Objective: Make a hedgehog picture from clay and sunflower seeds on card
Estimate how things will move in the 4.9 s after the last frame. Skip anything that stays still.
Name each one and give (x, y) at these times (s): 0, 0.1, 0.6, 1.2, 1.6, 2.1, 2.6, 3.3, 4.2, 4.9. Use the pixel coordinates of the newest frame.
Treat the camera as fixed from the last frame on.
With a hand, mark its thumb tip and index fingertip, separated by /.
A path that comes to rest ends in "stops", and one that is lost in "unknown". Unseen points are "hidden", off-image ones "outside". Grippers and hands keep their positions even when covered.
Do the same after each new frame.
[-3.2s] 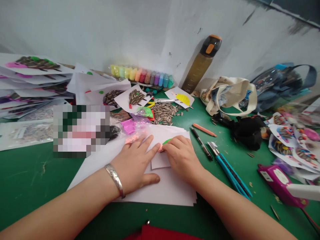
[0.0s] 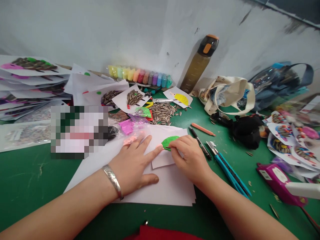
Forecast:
small white card with green and pink clay hedgehog: (167, 152) (167, 152) (171, 149) (176, 146) (165, 159) (160, 162) (160, 162) (160, 162) (160, 162) (173, 155)
sunflower seed: (167, 149) (168, 149) (164, 154) (165, 153) (165, 152) hidden hidden (166, 153) (172, 148) (178, 144)
right hand: (173, 148)/(168, 149) (173, 147)/(169, 149) (170, 155)/(164, 156) (160, 164)/(160, 167) (170, 150)/(164, 152) (162, 154)/(157, 153) (163, 153)/(158, 153) (171, 152)/(164, 154) (177, 149)/(170, 150) (182, 145)/(175, 148)

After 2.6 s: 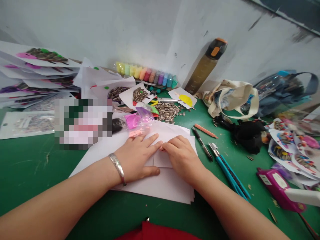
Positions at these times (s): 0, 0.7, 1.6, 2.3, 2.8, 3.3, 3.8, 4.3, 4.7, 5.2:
small white card with green and pink clay hedgehog: (163, 158) (163, 158) (163, 158) (177, 152) (177, 150) (165, 157) stops
sunflower seed: hidden (169, 150) (175, 146) (181, 143) (172, 155) (170, 152) (167, 150) (165, 148) stops
right hand: (166, 150)/(161, 150) (174, 150)/(167, 151) (180, 147)/(173, 148) (186, 144)/(179, 146) (177, 156)/(170, 155) (166, 148)/(160, 148) (167, 148)/(163, 150) (170, 148)/(166, 149) (166, 150)/(160, 150) (167, 149)/(163, 150)

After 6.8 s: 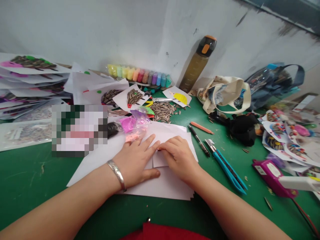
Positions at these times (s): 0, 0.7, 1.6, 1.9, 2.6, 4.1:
small white card with green and pink clay hedgehog: (161, 158) (161, 158) (161, 158) (161, 158) (171, 152) (172, 152)
sunflower seed: hidden (168, 141) (171, 137) (174, 135) (179, 132) (172, 144)
left hand: (159, 171)/(159, 143) (160, 171)/(160, 144) (161, 168)/(164, 144) (161, 169)/(164, 146) (153, 172)/(158, 147) (156, 176)/(163, 150)
right hand: (165, 150)/(158, 150) (173, 142)/(168, 144) (176, 138)/(172, 137) (180, 135)/(176, 134) (186, 133)/(180, 132) (179, 143)/(174, 146)

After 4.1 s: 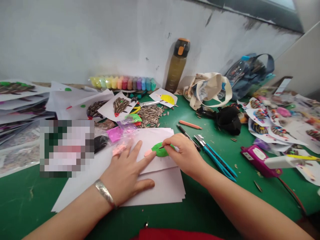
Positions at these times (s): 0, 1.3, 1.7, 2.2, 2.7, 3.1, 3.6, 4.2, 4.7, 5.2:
small white card with green and pink clay hedgehog: (160, 155) (159, 155) (150, 160) (137, 180) stops
sunflower seed: (162, 147) (172, 137) (169, 143) stops
black clay in clear plastic bag: (101, 142) (101, 142) (101, 142) (102, 142) (104, 142) (115, 148) (135, 158) (137, 159) (135, 156) (136, 158)
left hand: (150, 180)/(154, 154) (142, 176)/(145, 152) (139, 168)/(141, 154) (103, 141)/(108, 131) (98, 144)/(108, 136) (105, 143)/(111, 127) (147, 163)/(148, 148) (150, 165)/(149, 162) (139, 154)/(139, 149) (144, 160)/(142, 155)
right hand: (167, 145)/(163, 149) (176, 140)/(171, 138) (163, 161)/(159, 165) (172, 149)/(168, 148) (168, 153)/(164, 155) (163, 157)/(159, 158) (145, 158)/(144, 161) (152, 160)/(156, 162) (154, 156)/(157, 157) (149, 163)/(153, 167)

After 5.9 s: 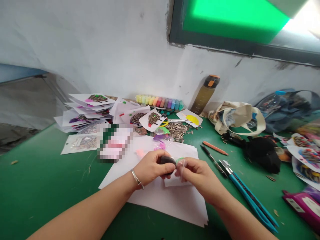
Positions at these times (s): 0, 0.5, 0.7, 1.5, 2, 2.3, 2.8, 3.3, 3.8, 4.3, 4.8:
black clay in clear plastic bag: (167, 163) (169, 165) (170, 164) (170, 168) (168, 164) (168, 163) (169, 165) (165, 159) (154, 142) (157, 148) (157, 148)
small piece of black clay: hidden hidden hidden hidden hidden hidden hidden (184, 157) (182, 158) (180, 160) (175, 163)
left hand: (179, 167)/(173, 164) (179, 169)/(174, 166) (180, 167)/(174, 166) (180, 170)/(176, 170) (178, 161)/(172, 163) (177, 158)/(172, 160) (176, 160)/(175, 159) (173, 152)/(170, 153) (161, 144)/(158, 136) (174, 161)/(172, 152) (181, 170)/(180, 174)
right hand: (179, 169)/(180, 174) (176, 176)/(177, 175) (177, 169)/(177, 175) (180, 173)/(181, 177) (179, 168)/(182, 161) (183, 165)/(185, 168) (181, 167)/(176, 162) (186, 157)/(186, 159) (193, 151)/(190, 157) (183, 162)/(181, 164) (181, 167)/(173, 165)

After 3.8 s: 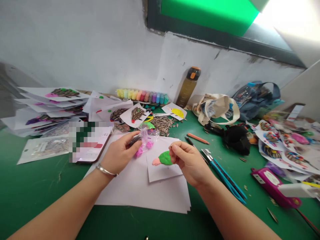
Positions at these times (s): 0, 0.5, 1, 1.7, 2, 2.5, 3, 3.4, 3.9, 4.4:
small piece of black clay: (163, 153) (161, 155) (156, 159) (158, 160) (159, 161) (155, 154) (151, 152) (152, 154) stops
left hand: (143, 141)/(140, 133) (155, 158)/(155, 148) (162, 165)/(162, 169) (160, 164)/(161, 166) (160, 163)/(159, 168) (155, 155)/(154, 159) (152, 152)/(151, 155) (154, 154)/(153, 158) stops
right hand: (173, 145)/(172, 151) (164, 157)/(162, 159) (162, 163)/(154, 162) (161, 162)/(158, 166) (164, 160)/(162, 165) (165, 155)/(162, 159) (162, 158)/(162, 164) (162, 159)/(163, 160) (164, 155)/(161, 156) (163, 155)/(161, 155)

